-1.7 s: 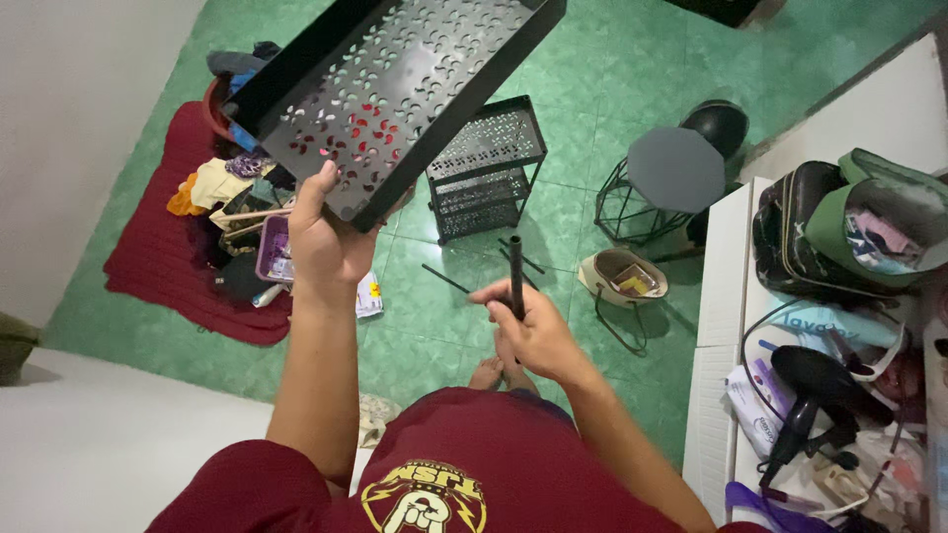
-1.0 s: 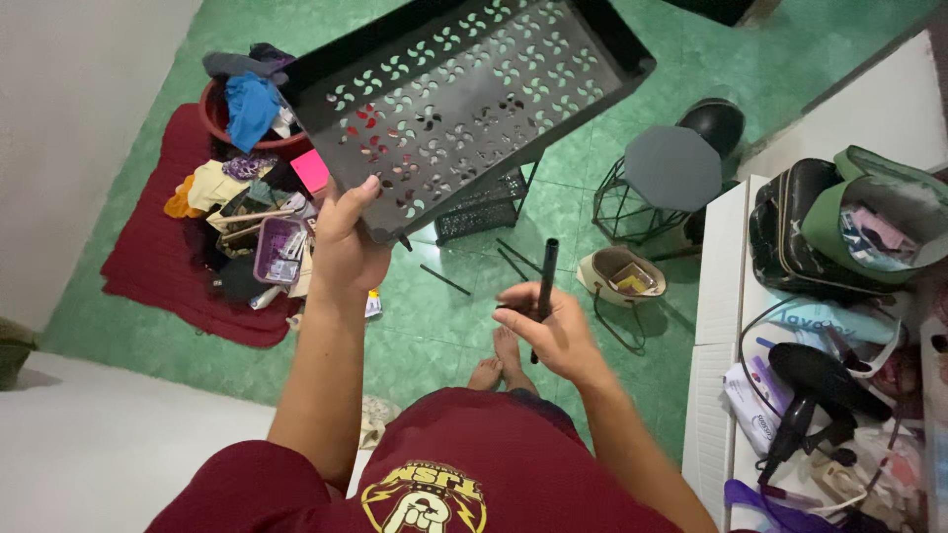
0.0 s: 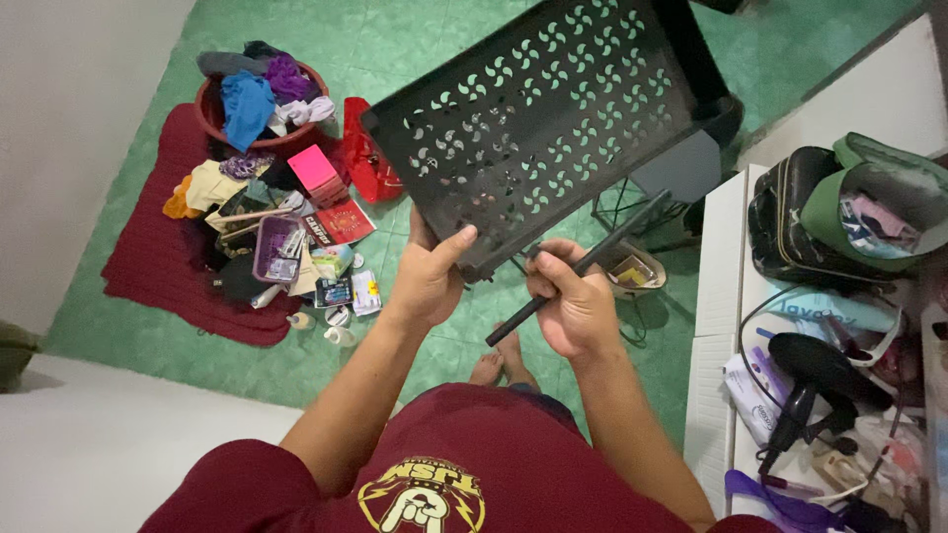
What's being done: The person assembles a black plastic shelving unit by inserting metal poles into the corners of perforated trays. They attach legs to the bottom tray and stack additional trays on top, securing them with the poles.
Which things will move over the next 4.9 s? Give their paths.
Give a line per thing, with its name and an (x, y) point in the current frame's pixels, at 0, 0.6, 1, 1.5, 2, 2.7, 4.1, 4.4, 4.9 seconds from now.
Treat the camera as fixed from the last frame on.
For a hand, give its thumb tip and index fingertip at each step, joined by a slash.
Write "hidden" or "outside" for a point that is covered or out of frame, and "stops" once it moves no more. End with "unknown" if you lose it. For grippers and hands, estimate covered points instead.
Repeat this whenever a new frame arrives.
black perforated plastic tray: (541, 126) (546, 129) (544, 132) (546, 145) (558, 175) (547, 180) (509, 135) (515, 155) (558, 138)
black metal pole: (578, 268) (570, 266) (570, 263) (560, 262) (577, 270) (574, 251) (527, 265) (585, 276) (567, 274)
left hand: (471, 234)/(448, 183) (480, 230)/(461, 187) (475, 222)/(462, 192) (464, 217)/(471, 192) (461, 204)/(495, 203) (473, 218)/(492, 210) (409, 190)/(436, 175) (449, 218)/(447, 192) (482, 235)/(467, 193)
right hand: (545, 260)/(547, 250) (537, 254)/(542, 257) (531, 258)/(539, 259) (519, 259)/(525, 266) (516, 263)/(533, 254) (528, 248)/(539, 245) (529, 288)/(522, 265) (537, 279)/(543, 261) (541, 252)/(543, 236)

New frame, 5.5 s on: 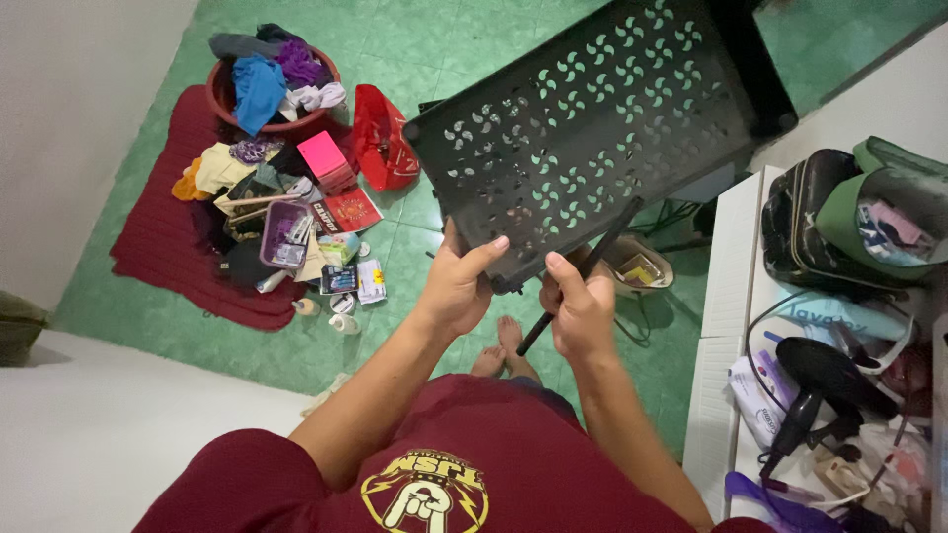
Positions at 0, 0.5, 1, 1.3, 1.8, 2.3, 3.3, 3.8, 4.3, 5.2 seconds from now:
black perforated plastic tray: (592, 130) (587, 130) (574, 110) (576, 113) (586, 117) (592, 118) (569, 137) (577, 140) (595, 132) (543, 121)
black metal pole: (581, 274) (575, 279) (555, 279) (555, 279) (557, 281) (560, 288) (566, 288) (568, 292) (567, 290) (573, 276)
left hand: (501, 243)/(488, 199) (496, 236)/(481, 191) (498, 222)/(480, 177) (503, 225)/(489, 187) (493, 220)/(495, 185) (455, 194)/(489, 179) (460, 208)/(486, 199) (465, 213)/(493, 203) (524, 258)/(532, 253) (438, 223)/(458, 202)
right hand: (554, 256)/(559, 256) (548, 262)/(549, 254) (532, 264)/(527, 249) (526, 266)/(528, 258) (531, 271)/(533, 264) (527, 282)/(527, 255) (541, 274)/(541, 278) (541, 276)/(545, 268) (544, 272)/(542, 268) (549, 263)/(546, 242)

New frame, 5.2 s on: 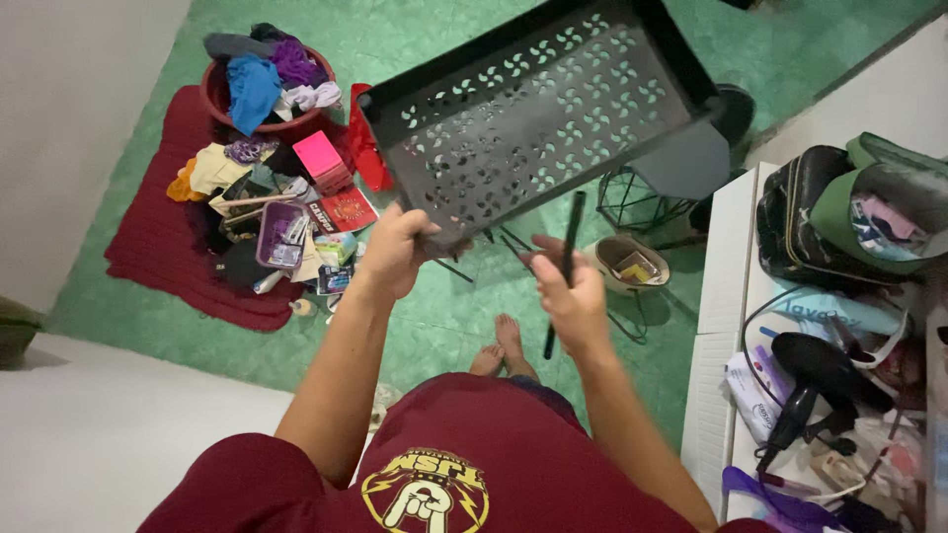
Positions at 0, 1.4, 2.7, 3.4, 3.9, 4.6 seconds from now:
black perforated plastic tray: (530, 121) (550, 151) (475, 180) (478, 185) (451, 252) (444, 311)
black metal pole: (564, 274) (557, 280) (537, 308) (517, 307) (579, 298) (521, 323)
left hand: (429, 225)/(448, 204) (412, 193)/(394, 169) (395, 162)/(412, 160) (396, 150)/(413, 157) (412, 194)/(415, 191) (416, 235)/(449, 212)
right hand: (540, 262)/(537, 241) (516, 275)/(520, 263) (494, 326)/(516, 265) (488, 334)/(496, 292) (574, 280)/(556, 270) (501, 335)/(494, 297)

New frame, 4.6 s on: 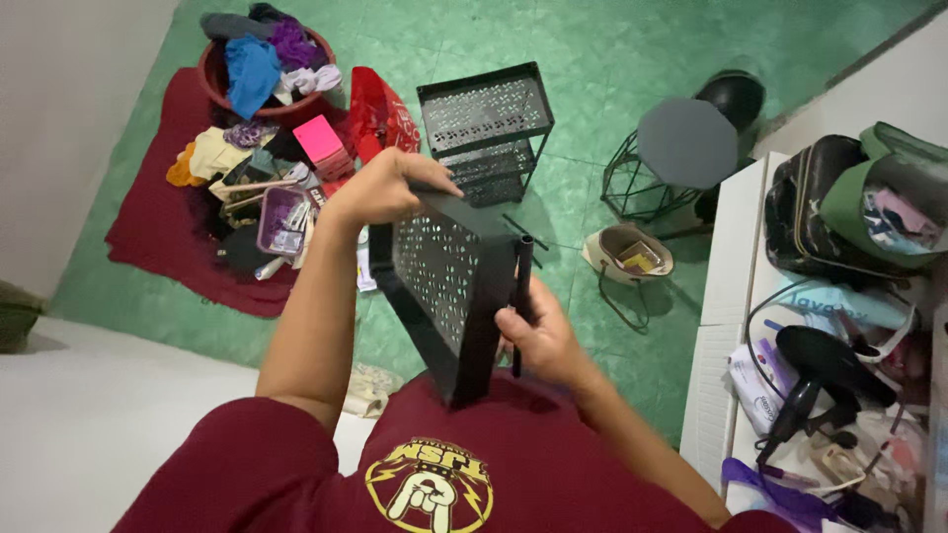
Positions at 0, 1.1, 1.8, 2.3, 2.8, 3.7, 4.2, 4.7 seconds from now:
black perforated plastic tray: (444, 289) (447, 310) (447, 314) (444, 320) (433, 316) (405, 282) (498, 218) (434, 202)
black metal pole: (521, 303) (548, 270) (586, 268) (596, 261) (583, 275) (547, 330) (544, 315) (532, 282)
left hand: (419, 211)/(454, 190) (435, 222)/(461, 204) (435, 232)/(461, 216) (437, 237)/(462, 222) (426, 234)/(458, 223) (441, 228)/(473, 212) (487, 248)/(487, 170) (479, 204)/(470, 153)
right hand: (501, 313)/(495, 277) (527, 276)/(527, 239) (546, 273)/(537, 241) (550, 271)/(537, 242) (546, 290)/(526, 256) (518, 294)/(494, 296) (524, 270)/(505, 264) (528, 278)/(525, 292)

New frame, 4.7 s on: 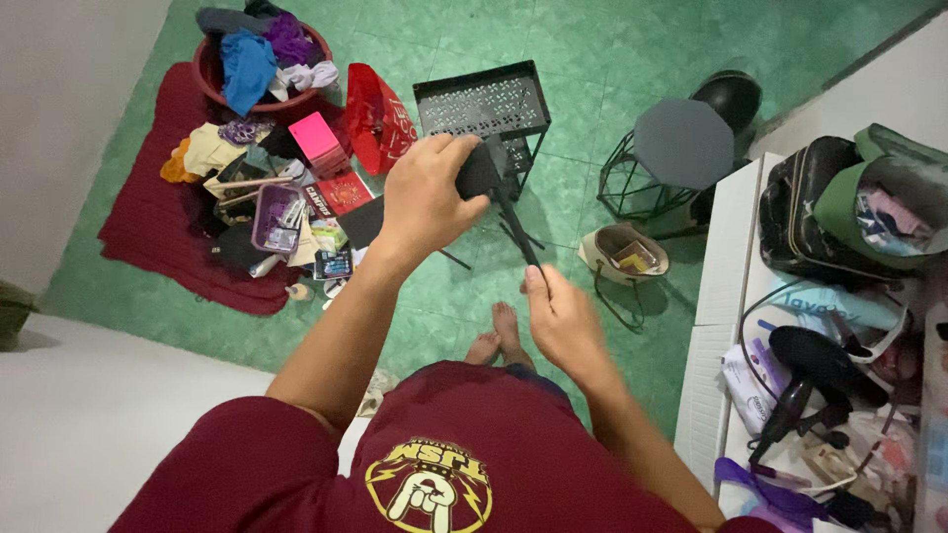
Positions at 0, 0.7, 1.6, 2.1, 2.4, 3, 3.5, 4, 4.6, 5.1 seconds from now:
black perforated plastic tray: (437, 192) (470, 159) (419, 177) (493, 162) (450, 203) (448, 188) (400, 155) (408, 129) (431, 12) (430, 14)
black metal pole: (536, 274) (537, 296) (530, 272) (536, 304) (548, 279) (538, 314) (531, 216) (561, 152) (541, 94) (532, 70)
left hand: (482, 195)/(473, 142) (495, 185)/(502, 118) (500, 193)/(507, 127) (509, 202)/(518, 133) (518, 249)/(521, 185) (512, 239)/(533, 180) (491, 172)/(466, 99) (196, 78)/(234, 78) (285, 52)/(283, 26) (318, 61)/(304, 57)
right hand: (531, 269)/(529, 284) (549, 266)/(555, 321) (533, 270)/(525, 311) (551, 282)/(554, 335) (530, 254)/(527, 268) (525, 252)/(534, 279) (515, 214)/(518, 226) (545, 160)/(552, 166) (563, 6)/(557, 6) (533, 27)/(527, 23)

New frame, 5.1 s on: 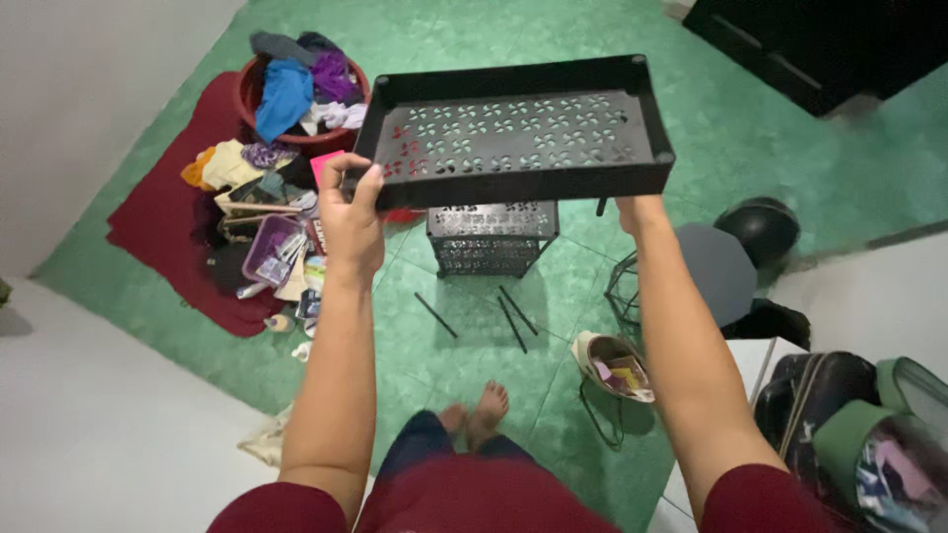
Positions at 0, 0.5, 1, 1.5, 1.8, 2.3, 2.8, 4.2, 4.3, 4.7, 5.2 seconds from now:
black perforated plastic tray: (511, 136) (509, 141) (491, 110) (482, 45) (486, 30) (471, 26) (474, 27) (499, 26) (496, 28) (490, 26) (485, 22)
black metal pole: (604, 200) (602, 151) (586, 112) (569, 77) (568, 59) (567, 69) (568, 62) (583, 50) stops
left hand: (377, 175)/(364, 168) (382, 173)/(369, 164) (386, 162)/(362, 142) (372, 122)/(324, 109) (377, 107)/(322, 91) (359, 106)/(327, 89) (362, 113)/(332, 92) (379, 93)/(353, 57) (376, 92)/(350, 56) (371, 91)/(345, 57) (378, 100)/(359, 77)
right hand: (617, 161)/(612, 152) (577, 202)/(580, 191) (567, 168)/(568, 163) (564, 92)/(567, 81) (559, 90)/(560, 80) (560, 89)/(561, 81) (563, 81)/(569, 67) stops

